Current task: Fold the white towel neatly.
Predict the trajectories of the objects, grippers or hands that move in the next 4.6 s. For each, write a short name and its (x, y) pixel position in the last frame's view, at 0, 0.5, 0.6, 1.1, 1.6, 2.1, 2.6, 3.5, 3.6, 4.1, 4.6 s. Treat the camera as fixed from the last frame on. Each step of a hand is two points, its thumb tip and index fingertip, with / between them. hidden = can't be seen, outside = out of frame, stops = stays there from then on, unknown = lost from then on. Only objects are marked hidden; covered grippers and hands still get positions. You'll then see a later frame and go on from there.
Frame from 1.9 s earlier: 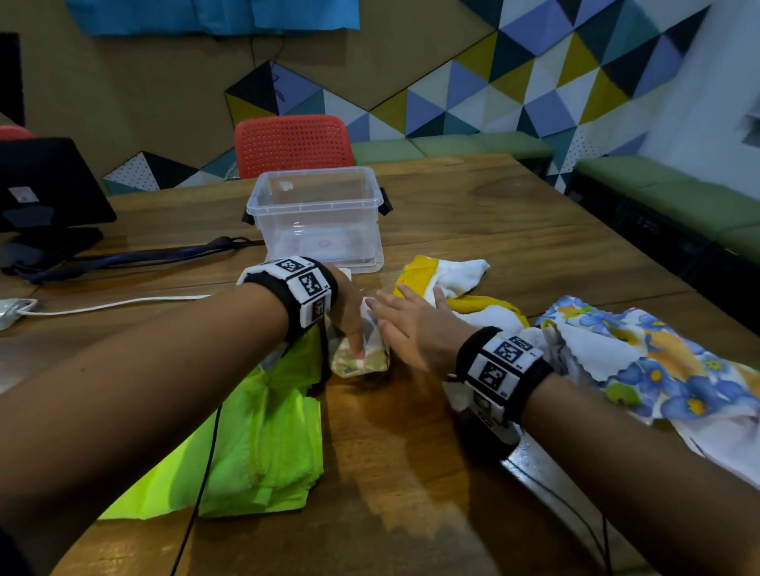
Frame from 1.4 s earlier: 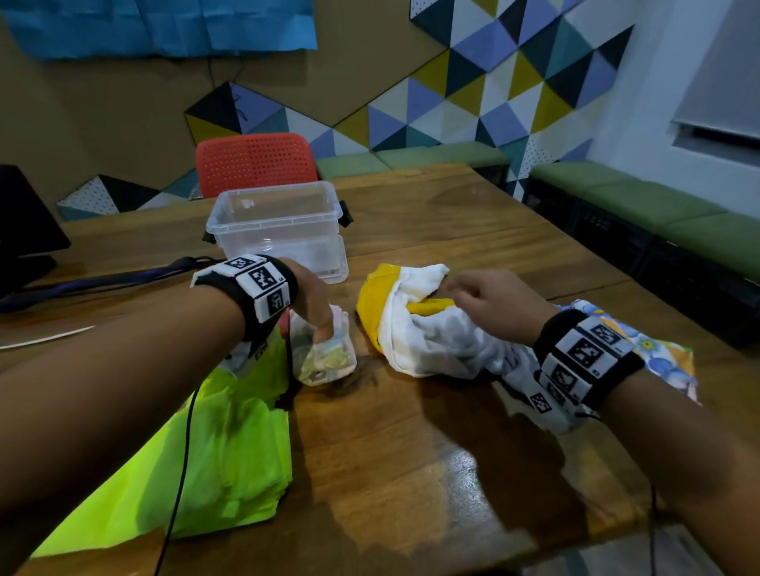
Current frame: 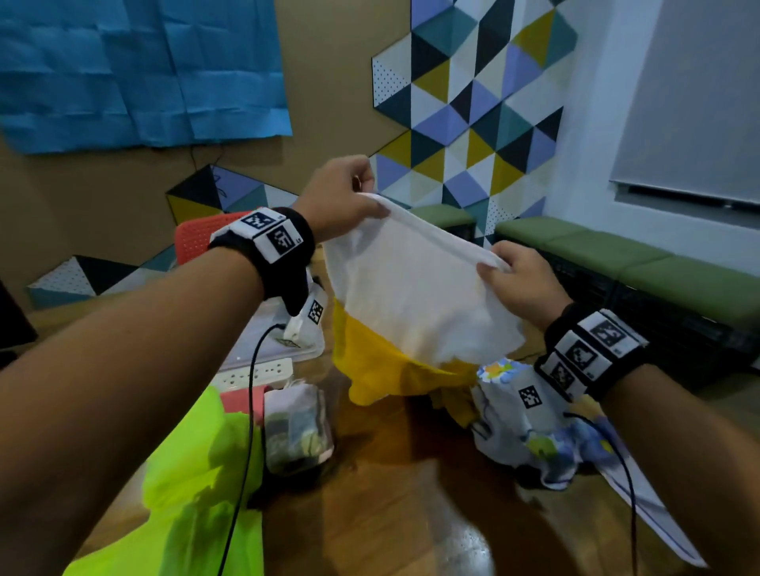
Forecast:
white towel: (416, 285) (396, 297) (400, 285) (379, 263) (381, 307) (413, 289) (411, 278) (398, 289) (398, 294) (396, 285) (421, 462)
left hand: (388, 211)/(368, 200) (408, 180)/(404, 200) (405, 172)/(405, 193) (364, 141)/(371, 164) (320, 195)/(316, 193) (329, 227)/(326, 208) (319, 207)/(317, 206) (300, 237)/(294, 219) (299, 240)/(298, 223) (292, 230)/(293, 232) (294, 503)/(288, 501)
right hand: (482, 266)/(484, 274) (467, 270)/(506, 255) (460, 286)/(498, 277) (421, 306)/(399, 326) (456, 269)/(448, 266) (497, 206)/(488, 199) (504, 215)/(496, 201) (498, 230)/(494, 217) (496, 233)/(492, 218) (495, 219)/(497, 226) (549, 452)/(552, 447)

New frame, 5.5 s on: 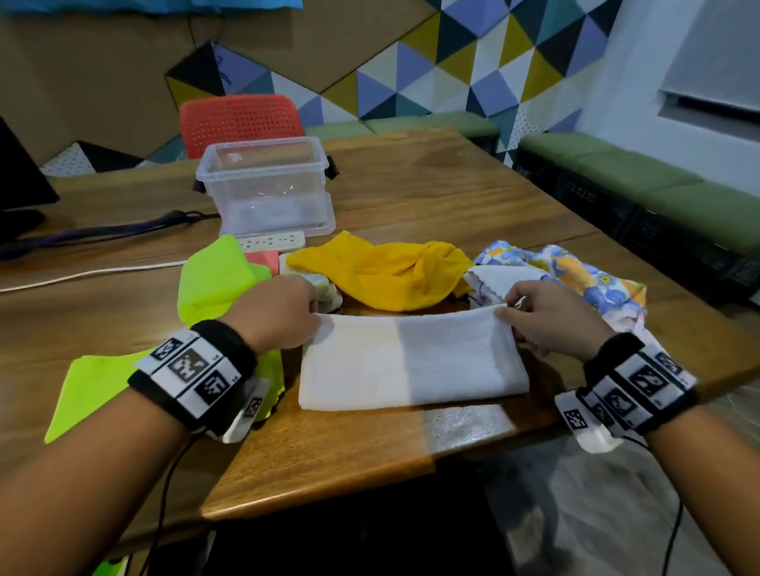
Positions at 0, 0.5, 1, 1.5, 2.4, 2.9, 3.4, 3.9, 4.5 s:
white towel: (411, 360) (399, 360) (409, 396) (427, 357) (442, 357) (445, 351) (450, 364) (458, 360) (409, 309)
left hand: (323, 314)/(309, 321) (338, 375)/(361, 350) (347, 406)/(384, 398) (330, 449)/(383, 397) (417, 367)/(417, 335) (421, 382)/(433, 337) (435, 368)/(431, 336) (450, 342)/(441, 325) (410, 284)/(410, 252)
right hand: (498, 305)/(506, 313) (429, 362)/(431, 347) (458, 404)/(417, 362) (438, 409)/(430, 407) (468, 377)/(463, 359) (452, 435)/(446, 403) (473, 366)/(476, 349) (474, 351)/(483, 342) (420, 303)/(412, 299)

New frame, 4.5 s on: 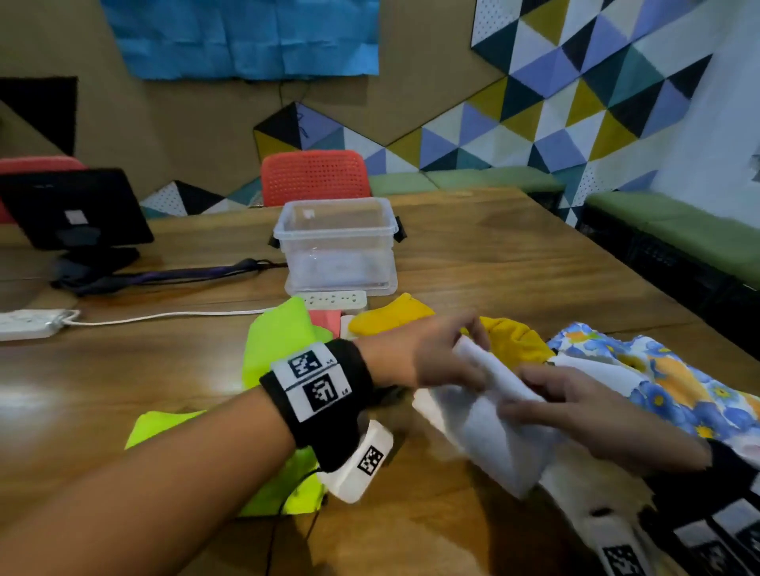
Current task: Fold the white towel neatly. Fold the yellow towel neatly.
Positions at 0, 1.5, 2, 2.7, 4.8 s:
white towel: (487, 416) (296, 283) (289, 284) (311, 291) (311, 291)
yellow towel: (457, 323) (457, 323) (457, 323) (457, 323) (484, 265)
left hand: (487, 383)/(487, 343) (282, 303)/(287, 288) (276, 302)/(277, 283) (285, 250)/(285, 249) (498, 103)/(479, 127)
right hand: (499, 409)/(489, 400) (313, 298)/(322, 292) (310, 301)/(320, 279) (355, 262)/(360, 264) (502, 302)/(482, 301)

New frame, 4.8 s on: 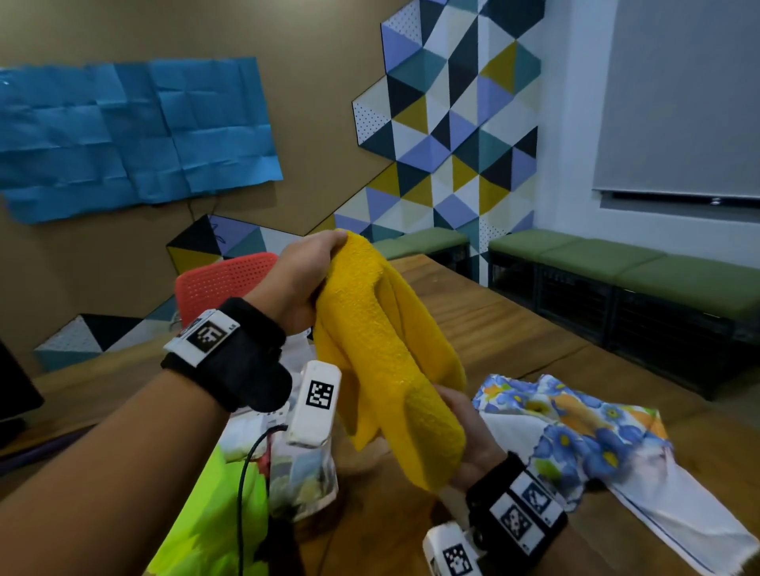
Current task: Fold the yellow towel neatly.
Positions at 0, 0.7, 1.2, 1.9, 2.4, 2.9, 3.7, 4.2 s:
yellow towel: (386, 356) (349, 390) (382, 383) (359, 370) (366, 357) (377, 372) (384, 418) outside
left hand: (347, 231)/(342, 247) (312, 279)/(311, 284) (291, 308)/(302, 305) (276, 298)/(281, 284) (277, 306)/(278, 296) (286, 330)/(288, 318) (294, 440)/(285, 446) outside
right hand: (405, 392)/(389, 395) (420, 381)/(419, 364) (468, 307)/(456, 298) (437, 306)/(414, 286) (445, 295)/(437, 293) (454, 298)/(444, 293) (481, 380)/(481, 391) outside

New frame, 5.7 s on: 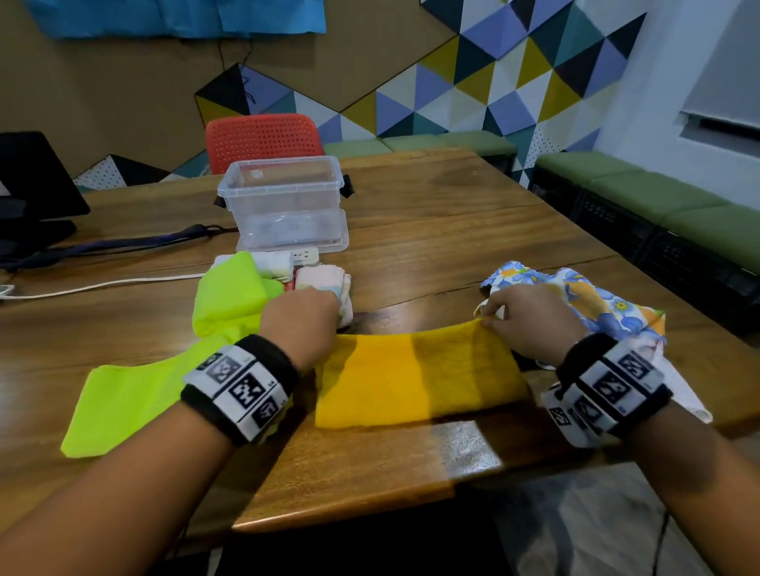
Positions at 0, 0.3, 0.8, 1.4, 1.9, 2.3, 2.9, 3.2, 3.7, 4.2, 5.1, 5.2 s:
yellow towel: (416, 376) (415, 382) (401, 405) (399, 402) (431, 374) (403, 363) (402, 370) (401, 377) (401, 381) (402, 393) (410, 386) (411, 387)
left hand: (322, 319)/(324, 321) (351, 379)/(367, 355) (362, 414)/(381, 414) (379, 397)/(385, 422) (420, 323)/(407, 270) (396, 295)/(390, 298) (395, 301)/(397, 288) (394, 324)/(402, 295) (388, 333)/(402, 316) (390, 357)/(396, 345) (392, 355)/(401, 341) (397, 369)/(402, 345)
right hand: (485, 318)/(483, 319) (457, 350)/(458, 336) (413, 445)/(403, 402) (424, 461)/(417, 449) (444, 249)/(427, 255) (436, 293)/(434, 294) (421, 297)/(427, 278) (427, 316)/(418, 295) (425, 320)/(422, 311) (443, 349)/(426, 325) (444, 346)/(429, 342) (452, 344)/(429, 343)

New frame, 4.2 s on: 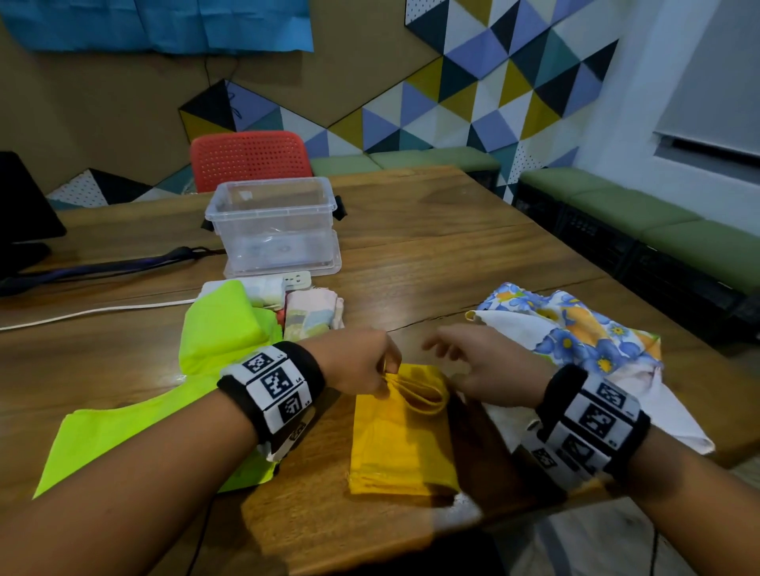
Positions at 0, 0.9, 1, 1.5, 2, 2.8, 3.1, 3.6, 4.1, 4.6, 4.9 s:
yellow towel: (404, 430) (411, 422) (413, 422) (422, 419) (438, 420) (449, 450) (390, 309) (244, 248) (235, 274) (240, 283) (241, 279)
left hand: (390, 391)/(396, 378) (392, 390)/(401, 374) (398, 404)/(402, 378) (398, 402)/(397, 349) (411, 433)/(419, 393) (436, 457)/(423, 428) (371, 311)/(357, 280) (208, 246)/(203, 233) (203, 273)/(209, 265) (212, 291)/(231, 275) (210, 277)/(229, 268)
right hand: (445, 381)/(425, 355) (445, 377)/(429, 373) (453, 375)/(429, 374) (433, 390)/(423, 348) (467, 404)/(438, 380) (466, 449)/(464, 415) (414, 309)/(409, 294) (267, 245)/(277, 231) (259, 266)/(259, 260) (257, 283)/(250, 279) (254, 271)/(248, 269)

